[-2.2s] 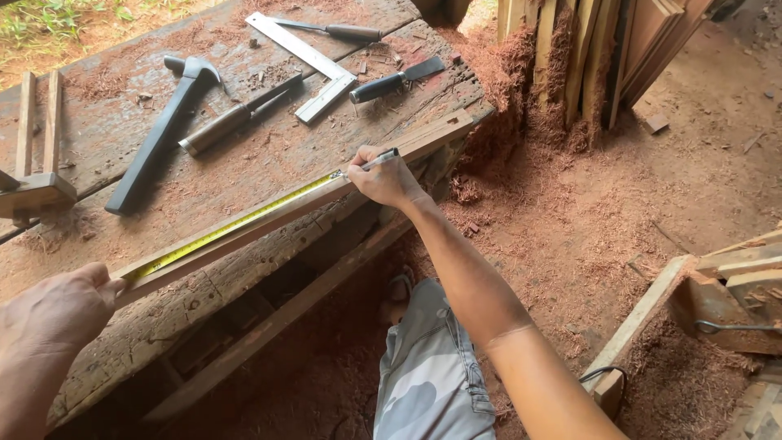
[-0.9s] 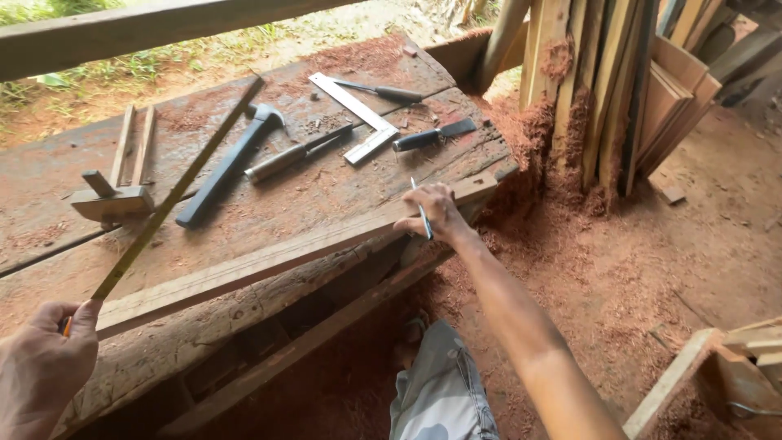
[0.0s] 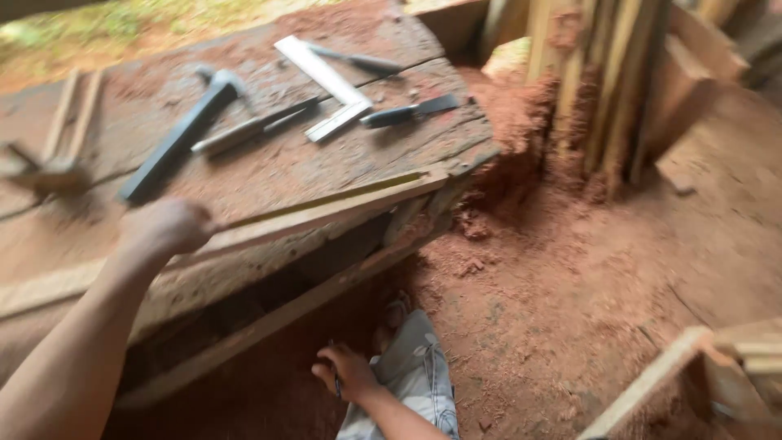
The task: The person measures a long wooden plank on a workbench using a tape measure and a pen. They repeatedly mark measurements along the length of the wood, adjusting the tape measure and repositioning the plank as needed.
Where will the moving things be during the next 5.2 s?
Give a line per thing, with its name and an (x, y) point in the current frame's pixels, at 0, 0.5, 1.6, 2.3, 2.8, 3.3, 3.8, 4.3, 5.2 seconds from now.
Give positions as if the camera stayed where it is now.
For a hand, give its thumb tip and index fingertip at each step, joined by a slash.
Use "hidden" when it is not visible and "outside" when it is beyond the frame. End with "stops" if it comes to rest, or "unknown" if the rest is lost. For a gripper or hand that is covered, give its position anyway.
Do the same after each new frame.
yellow tape measure: (299, 207) (318, 200) (311, 200) (310, 203) (308, 199) (310, 198) (307, 197) (313, 199) (318, 200)
silver pen: (336, 379) (336, 376) (328, 375) (327, 369) (327, 365) (327, 363) (455, 230) (444, 164) (447, 161)
left hand: (229, 227)/(213, 226) (245, 220)/(230, 218) (234, 228)/(219, 223) (232, 229)/(218, 226) (230, 225)/(214, 225) (227, 222)/(213, 225) (231, 230)/(212, 224) (235, 230)/(218, 228) (235, 229)/(219, 227)
right hand: (312, 370)/(317, 357) (313, 362)/(318, 350) (305, 360)/(311, 348) (306, 355)/(311, 346) (307, 353)/(313, 341) (308, 351)/(313, 341) (451, 209)/(443, 217) (424, 161)/(425, 148) (425, 165)/(428, 155)

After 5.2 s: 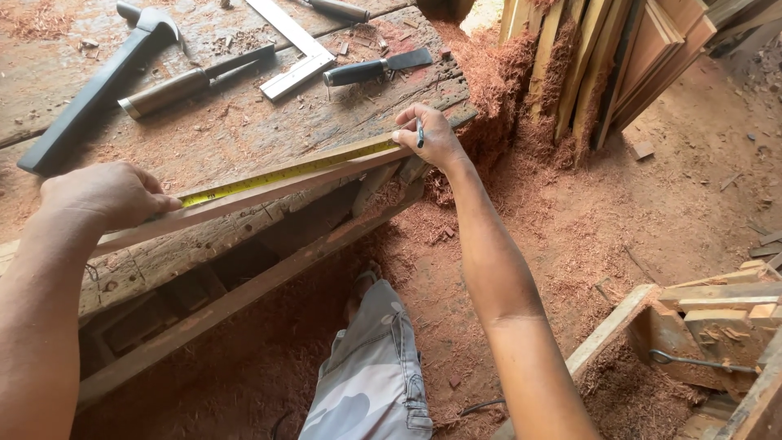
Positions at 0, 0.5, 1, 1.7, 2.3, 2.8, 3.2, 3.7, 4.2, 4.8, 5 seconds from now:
yellow tape measure: (275, 177) (272, 179) (287, 182) (293, 177) stops
silver pen: (419, 131) (417, 136) (431, 143) stops
left hand: (179, 213)/(159, 211) (178, 213)/(156, 209) (201, 213)/(170, 227) (198, 203)/(185, 206) (200, 203)/(189, 211) (202, 202)/(191, 203) (195, 197)/(188, 212) (210, 205)/(190, 213) (202, 200)/(193, 210) (208, 203)/(192, 208) (208, 205)/(190, 209)
right hand: (395, 135)/(398, 124) (394, 137)/(395, 125) (406, 142)/(409, 131) stops

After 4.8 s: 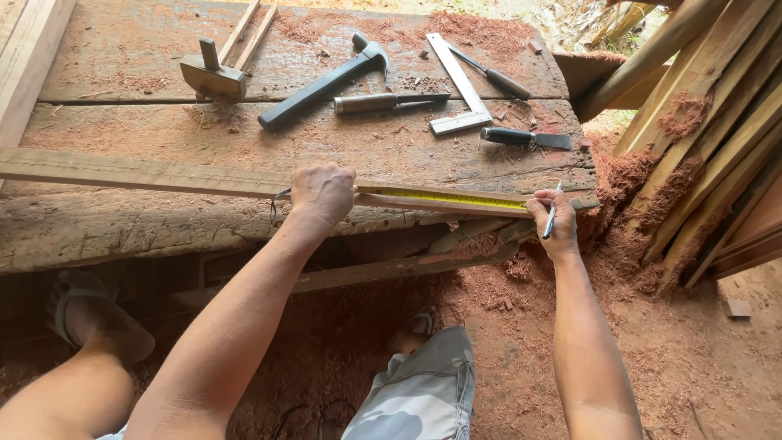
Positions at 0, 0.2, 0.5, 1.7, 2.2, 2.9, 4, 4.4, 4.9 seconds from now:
yellow tape measure: (428, 194) (427, 194) (429, 194) (414, 192) (431, 197) (396, 194) stops
silver pen: (552, 211) (551, 211) (552, 212) (546, 210) (562, 215) (442, 208) stops
right hand: (528, 200)/(533, 196) (528, 200)/(534, 196) (528, 199)/(534, 196) (522, 199)/(527, 191) (538, 200)/(542, 191) (411, 198)/(411, 196) stops

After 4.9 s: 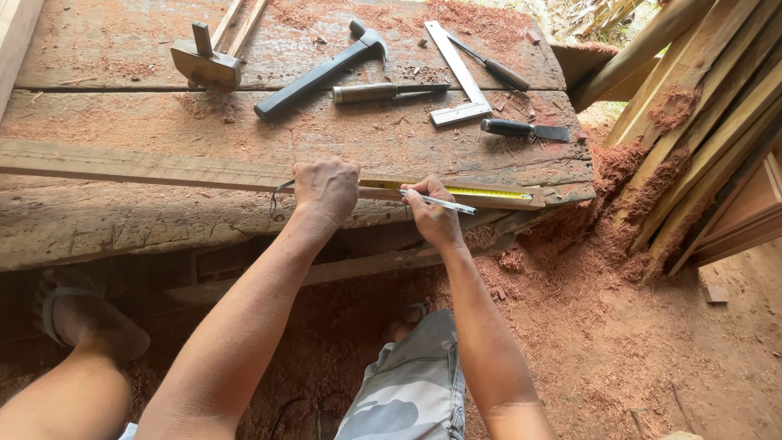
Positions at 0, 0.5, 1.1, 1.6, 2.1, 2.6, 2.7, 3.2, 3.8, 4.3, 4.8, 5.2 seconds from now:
yellow tape measure: (396, 186) (425, 189) (291, 81) (284, 121) (330, 167) (352, 175) (354, 174) (370, 167) (370, 168) (335, 164) (337, 164) (351, 167)
silver pen: (440, 202) (458, 229) (354, 203) (412, 192) (436, 250) (431, 217) (430, 215) (428, 211) (426, 216) (428, 213) (425, 221) (434, 217)
long wooden plank with mortise holes: (260, 176) (260, 176) (259, 179) (284, 179) (269, 174) stops
left hand: (350, 175)/(344, 182) (351, 175)/(343, 185) (181, 123)/(169, 122) (185, 150)/(174, 168) (247, 172)/(232, 172) (267, 170)/(251, 172) (273, 170)/(256, 170) (281, 165)/(264, 167) (288, 165)/(271, 162) (214, 161)/(198, 158) (226, 159)/(213, 153) (238, 156)/(227, 154)
right hand: (409, 191)/(409, 194) (422, 214)/(420, 220) (328, 199)/(345, 161) (383, 189)/(399, 164) (428, 225)/(430, 216) (416, 200)/(432, 182) (415, 198)/(430, 180) (414, 200)/(427, 178) (414, 203)/(426, 180) (416, 201)/(428, 178) (417, 204)/(427, 181) (420, 209)/(430, 186)

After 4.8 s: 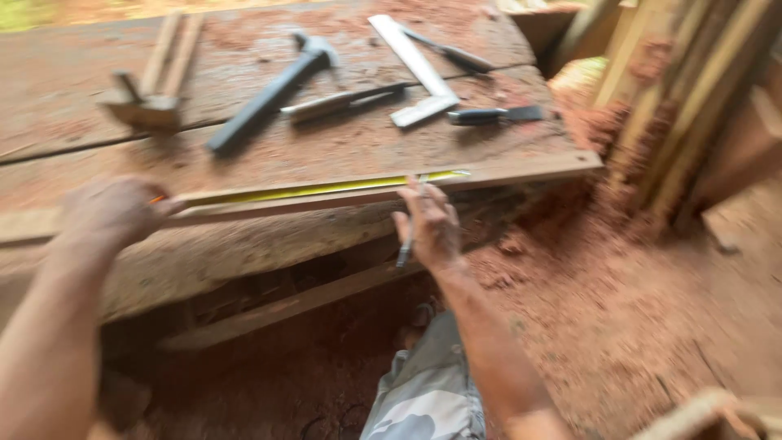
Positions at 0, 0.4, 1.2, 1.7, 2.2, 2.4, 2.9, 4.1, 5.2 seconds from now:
yellow tape measure: (305, 189) (320, 190) (323, 192) (323, 190) (323, 190) (325, 189) (316, 181) (329, 189) (308, 189)
left hand: (186, 205)/(173, 200) (197, 201)/(186, 199) (202, 204)/(191, 201) (196, 203)/(185, 209) (193, 193)/(184, 201) (194, 197)/(183, 207) (186, 182)/(171, 185) (212, 199)/(192, 195) (199, 202)/(181, 209)

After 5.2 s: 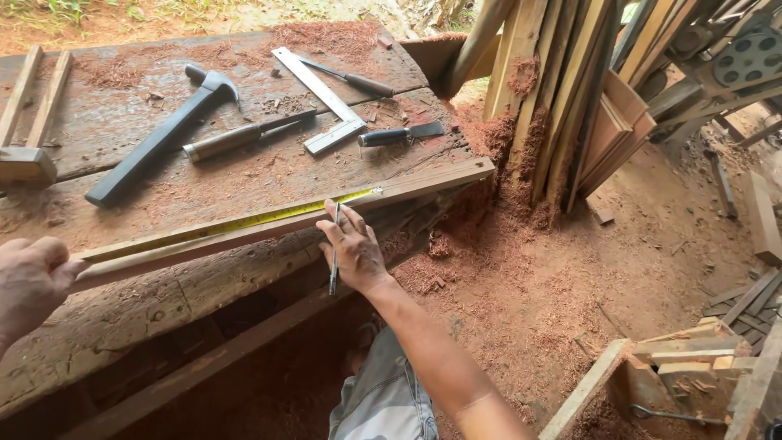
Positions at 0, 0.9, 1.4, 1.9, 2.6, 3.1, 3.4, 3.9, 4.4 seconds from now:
yellow tape measure: (220, 227) (217, 230) (241, 224) (186, 163) (71, 40) outside outside hidden outside
silver pen: (335, 248) (334, 253) (342, 251) (360, 258) (358, 215) (347, 212) (354, 208) (170, 232) (350, 219)
long wooden plank with mortise holes: (183, 251) (183, 251) (183, 251) (183, 251) (195, 240) (189, 234) (189, 236) (209, 202) (339, 212)
left hand: (87, 260)/(63, 272) (85, 262)/(58, 269) (96, 253)/(77, 262) outside outside unknown
right hand: (323, 246)/(321, 222) (323, 248)/(319, 226) (329, 244)/(328, 224) (337, 242)/(350, 225) (328, 230)/(339, 195) (314, 224)/(333, 189) (320, 215)/(339, 184) (130, 256)/(144, 215) (323, 229)/(331, 200)

